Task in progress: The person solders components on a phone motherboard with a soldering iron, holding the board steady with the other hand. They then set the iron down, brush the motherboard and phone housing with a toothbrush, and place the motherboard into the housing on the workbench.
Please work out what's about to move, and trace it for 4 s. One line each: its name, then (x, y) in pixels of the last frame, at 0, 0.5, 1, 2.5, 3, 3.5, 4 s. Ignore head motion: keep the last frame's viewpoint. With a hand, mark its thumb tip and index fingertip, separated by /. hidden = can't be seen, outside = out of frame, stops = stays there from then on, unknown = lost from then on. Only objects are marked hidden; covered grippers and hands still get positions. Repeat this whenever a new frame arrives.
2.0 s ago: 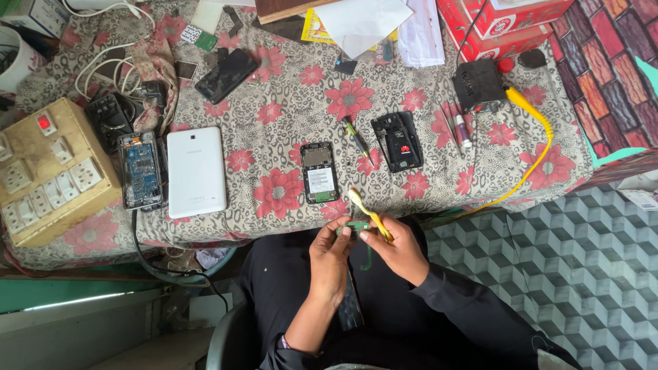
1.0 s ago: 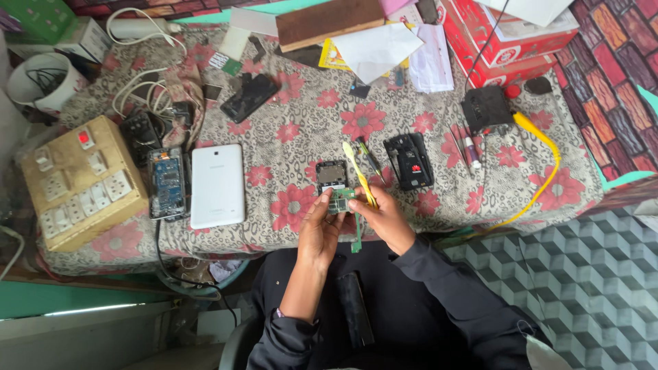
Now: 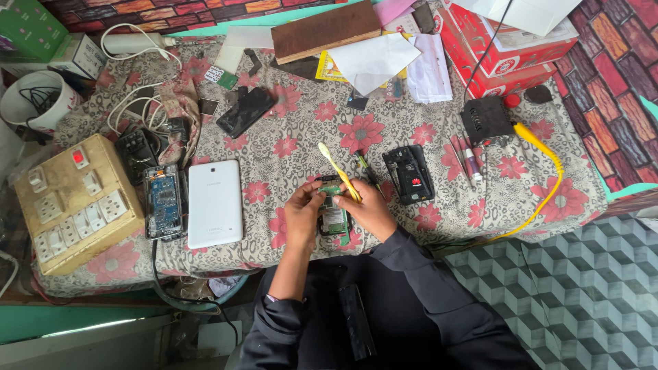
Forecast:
green phone motherboard: (331, 190) (330, 193) (327, 191) (327, 189) (324, 189) (321, 194) (316, 199)
yellow toothbrush: (339, 172) (335, 171) (337, 169) (335, 169) (337, 168) (348, 163) (354, 163)
left hand: (321, 193)/(321, 184) (321, 190)/(319, 188) (323, 191)/(317, 178) (322, 189)/(322, 180) (316, 184)/(318, 175) (305, 201)/(309, 182) (326, 216)/(326, 204)

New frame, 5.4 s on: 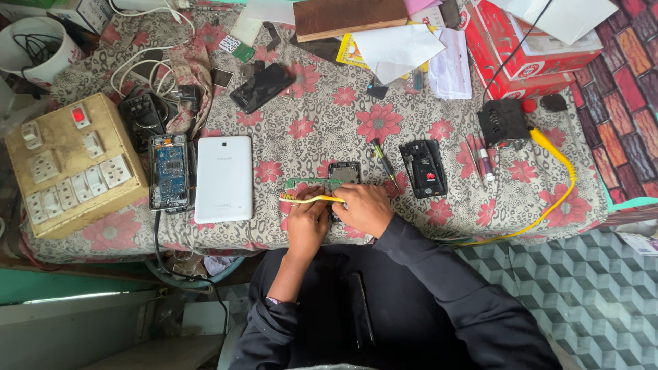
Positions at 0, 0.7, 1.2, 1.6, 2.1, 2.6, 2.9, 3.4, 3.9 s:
yellow toothbrush: (322, 198) (323, 198) (350, 157) (351, 155) (366, 183) (365, 179) (367, 185) (366, 188) (376, 171)
left hand: (323, 209)/(327, 195) (324, 203)/(328, 191) (322, 202)/(328, 185) (321, 204)/(330, 186) (334, 204)/(331, 186) (334, 201)/(333, 185) (335, 198)/(325, 181) (337, 198)/(324, 175) (316, 186)/(314, 160)
right hand: (335, 203)/(337, 196) (336, 201)/(338, 193) (349, 182)/(340, 181) (351, 177)/(341, 176) (377, 194)/(370, 183) (374, 191)/(369, 181) (378, 195)/(372, 185) (380, 196)/(374, 187) (387, 190)/(384, 177)

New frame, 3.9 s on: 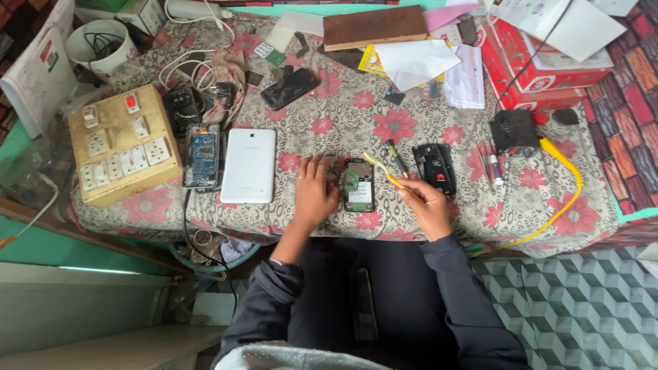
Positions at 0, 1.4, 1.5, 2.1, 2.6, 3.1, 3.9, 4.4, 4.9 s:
green phone motherboard: (345, 180) (328, 145) (326, 144) (326, 145) (332, 146) (333, 145) (324, 142) (328, 147) (319, 144)
yellow toothbrush: (390, 176) (354, 156) (353, 156) (350, 161) (355, 151) (356, 150) (345, 164) (353, 154) (354, 154)
left hand: (331, 186)/(331, 161) (327, 164)/(323, 140) (327, 165)/(324, 141) (325, 164)/(324, 142) (330, 166)/(330, 145) (329, 167)/(330, 144) (324, 165)/(322, 145) (328, 168)/(330, 146) (322, 163)/(320, 143)
right hand: (399, 194)/(397, 182) (369, 169)/(366, 159) stops

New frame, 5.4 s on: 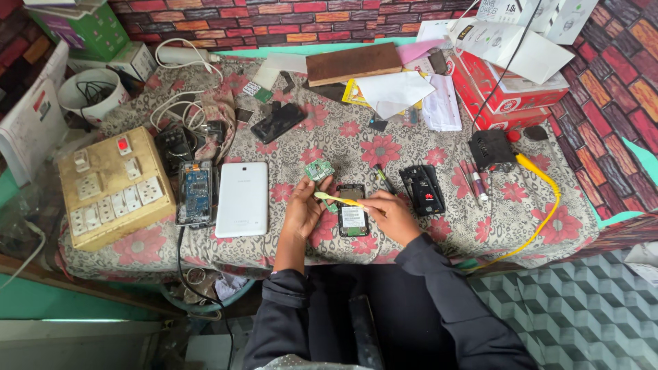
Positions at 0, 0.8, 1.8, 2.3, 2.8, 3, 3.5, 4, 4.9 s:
green phone motherboard: (319, 171) (323, 172) (292, 191) (302, 190) (303, 192) stops
yellow toothbrush: (347, 201) (364, 221) (371, 198) (340, 211) (339, 199) (336, 202) (332, 199) (337, 203) (377, 251)
left hand: (311, 182)/(317, 172) (315, 186)/(321, 173) (276, 182)/(312, 169) (275, 180)/(316, 169) (285, 180)/(316, 170) (288, 181)/(317, 170) (290, 181)/(320, 173) (288, 182)/(317, 171) (282, 182)/(314, 172)
right hand: (366, 209)/(358, 200) (383, 225)/(375, 215) (390, 213)/(385, 207) (362, 217)/(357, 211) (356, 208)/(351, 202) (355, 210)/(351, 203) (351, 207)/(347, 200) (358, 211)/(353, 204) (387, 262)/(386, 254)

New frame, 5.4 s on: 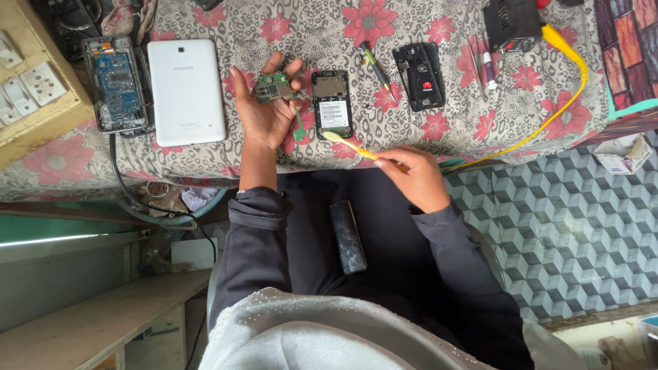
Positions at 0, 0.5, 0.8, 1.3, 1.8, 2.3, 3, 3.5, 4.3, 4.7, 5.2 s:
yellow toothbrush: (365, 152) (351, 110) (352, 88) (365, 88) (363, 112) (367, 141) (369, 141) (379, 113) (358, 107) (356, 101) (377, 85)
left hand: (231, 69)/(280, 55) (241, 65)/(278, 56) (242, 66)/(280, 56) (245, 66)/(280, 56) (245, 66)/(281, 56) (245, 66)/(281, 56) (246, 66)/(281, 56) (252, 66)/(286, 56) stops
right hand: (378, 162)/(377, 153) (367, 116)/(365, 108) (364, 98)/(366, 91) (371, 103)/(373, 96) (378, 119)/(377, 113) (385, 144)/(383, 140) (385, 148)/(383, 141) (393, 123)/(393, 117) (377, 115)/(376, 109) (375, 106)/(371, 97) (391, 95)/(391, 89)

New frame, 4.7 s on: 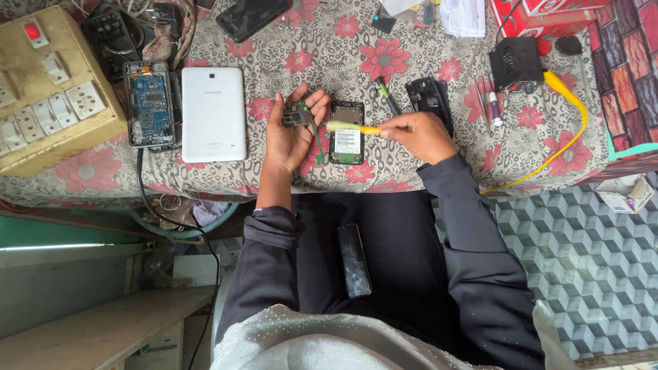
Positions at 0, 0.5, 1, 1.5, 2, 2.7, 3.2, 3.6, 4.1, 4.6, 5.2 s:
green phone motherboard: (297, 115) (298, 115) (297, 115) (297, 116) (332, 114) (341, 119) stops
yellow toothbrush: (367, 129) (388, 116) (391, 115) (397, 124) stops
black plastic phone inner frame: (429, 105) (429, 105) (435, 86) stops
left hand: (276, 94)/(306, 86) (276, 94)/(307, 86) (275, 93)/(308, 86) (273, 93)/(308, 90) (319, 126)/(319, 94) (325, 167)/(321, 147) (326, 171)/(324, 147) (325, 169)/(323, 146) (324, 164)/(324, 141) (331, 126)/(328, 109) (327, 124)/(323, 111)
right hand: (385, 135)/(381, 127) (400, 126)/(401, 120) (390, 131)/(398, 113) (313, 165)/(310, 148) (333, 163)/(332, 155) (332, 169)/(332, 156) (335, 167)/(333, 154) (353, 128)/(350, 110) (353, 123)/(352, 111) stops

